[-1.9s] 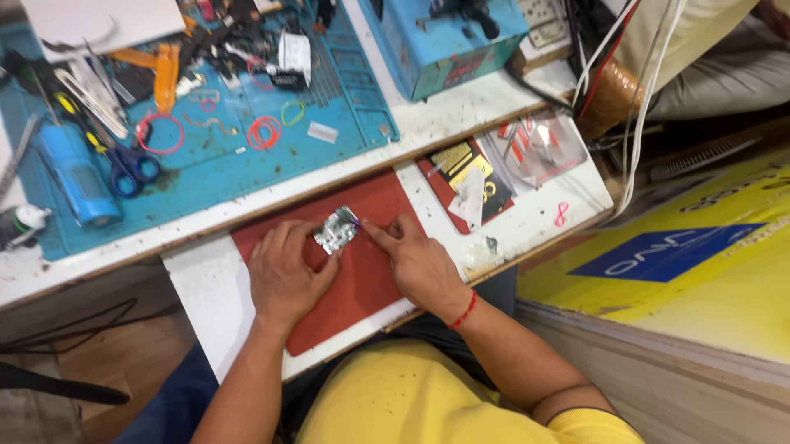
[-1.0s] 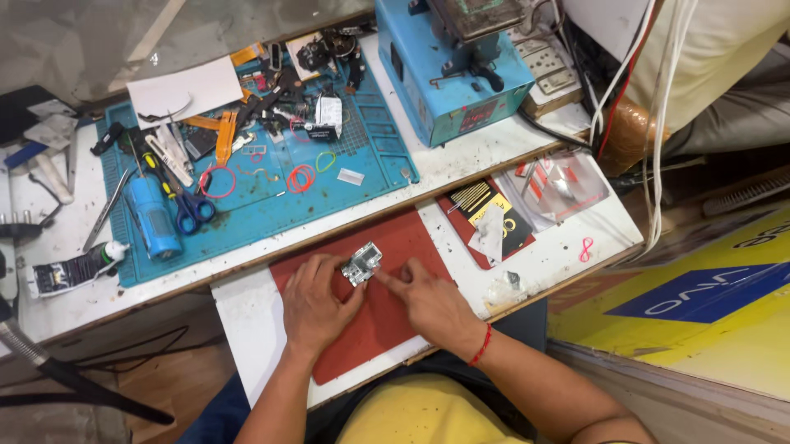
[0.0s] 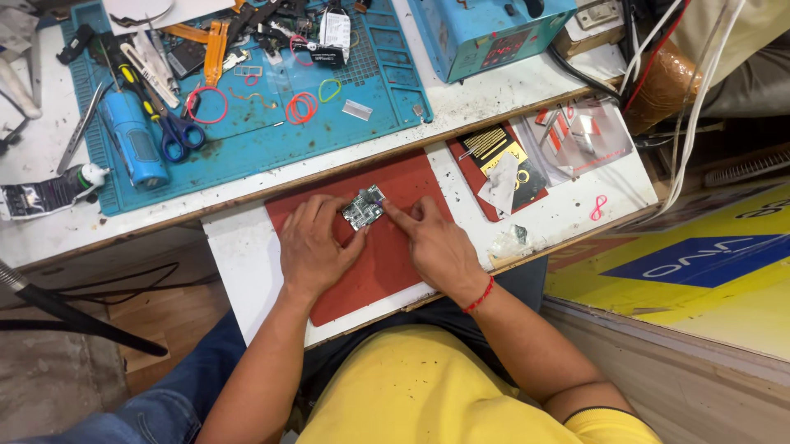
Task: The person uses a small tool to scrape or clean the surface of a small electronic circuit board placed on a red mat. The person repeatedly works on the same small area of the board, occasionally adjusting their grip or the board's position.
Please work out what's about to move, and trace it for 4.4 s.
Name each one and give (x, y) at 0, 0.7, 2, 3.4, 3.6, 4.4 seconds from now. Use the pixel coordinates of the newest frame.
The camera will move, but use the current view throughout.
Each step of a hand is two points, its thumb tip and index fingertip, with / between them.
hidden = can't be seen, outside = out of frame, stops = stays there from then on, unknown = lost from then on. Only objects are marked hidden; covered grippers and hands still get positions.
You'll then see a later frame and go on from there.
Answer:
small purple-handled brush: (380, 202) (371, 213) (375, 218) (384, 222) (372, 216) (374, 218)
right hand: (417, 232)/(387, 203) (407, 237)/(377, 212) (411, 245)/(384, 218) (429, 247)/(394, 220) (416, 244)/(380, 218) (413, 244)/(381, 219)

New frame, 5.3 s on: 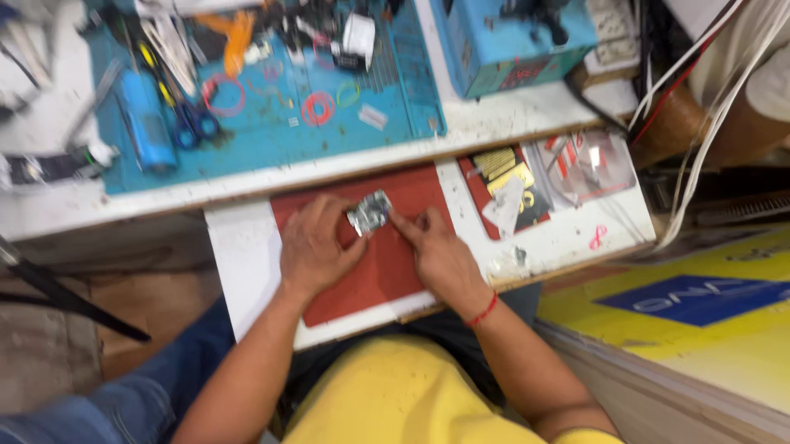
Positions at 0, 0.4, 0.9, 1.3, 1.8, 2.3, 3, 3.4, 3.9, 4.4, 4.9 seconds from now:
small purple-handled brush: (386, 211) (384, 209) (384, 224) (377, 232) (372, 214) (373, 220) (371, 228) (377, 242) (376, 221) (384, 220) (387, 228)
small circuit board: (369, 213) (370, 209) (352, 221) (352, 221) (352, 221) (352, 221) (352, 221) (352, 221) (368, 216) (366, 221) (374, 219)
left hand: (365, 238)/(353, 207) (367, 233)/(353, 203) (448, 338)/(451, 322) (352, 314)/(340, 289) (95, 166)/(70, 149) (112, 135)/(90, 118) (276, 273)/(270, 241) (452, 406)/(467, 363) (366, 245)/(346, 213) (366, 247)/(348, 216) (368, 243)/(353, 217)
right hand: (420, 241)/(393, 212) (420, 242)/(391, 209) (407, 255)/(389, 221) (410, 259)/(384, 235) (403, 244)/(379, 216) (405, 251)/(382, 222) (406, 257)/(380, 232) (407, 278)/(379, 239) (404, 251)/(383, 223) (406, 254)/(391, 224) (408, 259)/(393, 234)

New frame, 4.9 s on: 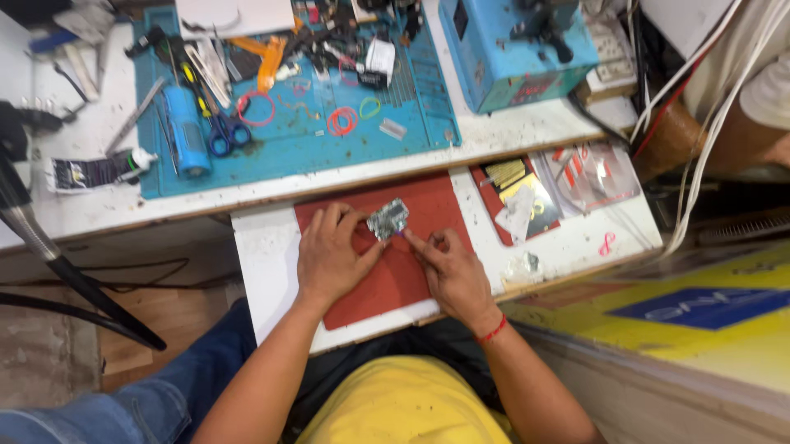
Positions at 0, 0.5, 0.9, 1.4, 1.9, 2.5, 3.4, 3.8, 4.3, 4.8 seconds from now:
small purple-handled brush: (400, 229) (399, 228) (395, 229) (395, 226) (392, 210) (376, 215) (416, 202) (387, 230) (389, 227) (391, 223)
right hand: (421, 260)/(406, 235) (424, 253)/(407, 227) (421, 257)/(403, 231) (421, 256)/(401, 230) (426, 240)/(402, 215) (429, 245)/(398, 215) (438, 238)/(425, 207) (428, 262)/(397, 233) (433, 265)/(400, 235) (430, 255)/(399, 225)

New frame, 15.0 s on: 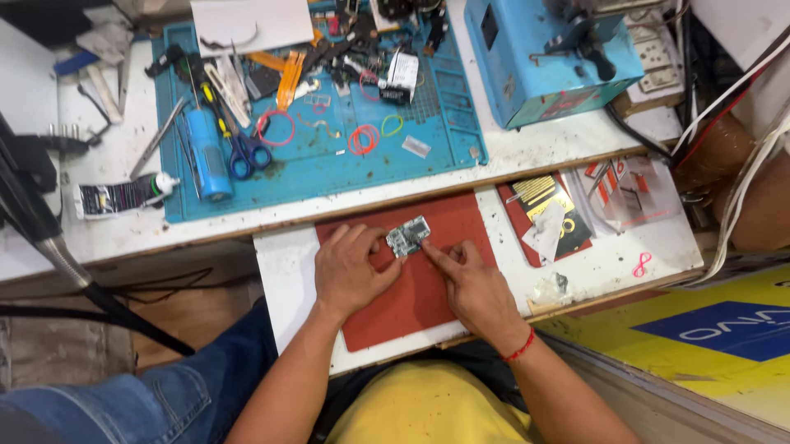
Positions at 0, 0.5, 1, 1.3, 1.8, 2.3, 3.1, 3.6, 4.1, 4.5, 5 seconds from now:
small purple-handled brush: (417, 239) (415, 237) (416, 227) (419, 230) (416, 221) (415, 224) (419, 238) (416, 217) (414, 223) (413, 234) (412, 232)
right hand: (445, 268)/(424, 241) (445, 268)/(423, 241) (446, 259)/(423, 232) (444, 254)/(419, 225) (452, 259)/(424, 232) (451, 266)/(420, 236) (453, 271)/(425, 243) (449, 256)/(424, 229) (447, 256)/(421, 224) (450, 269)/(420, 241) (451, 271)/(421, 243)

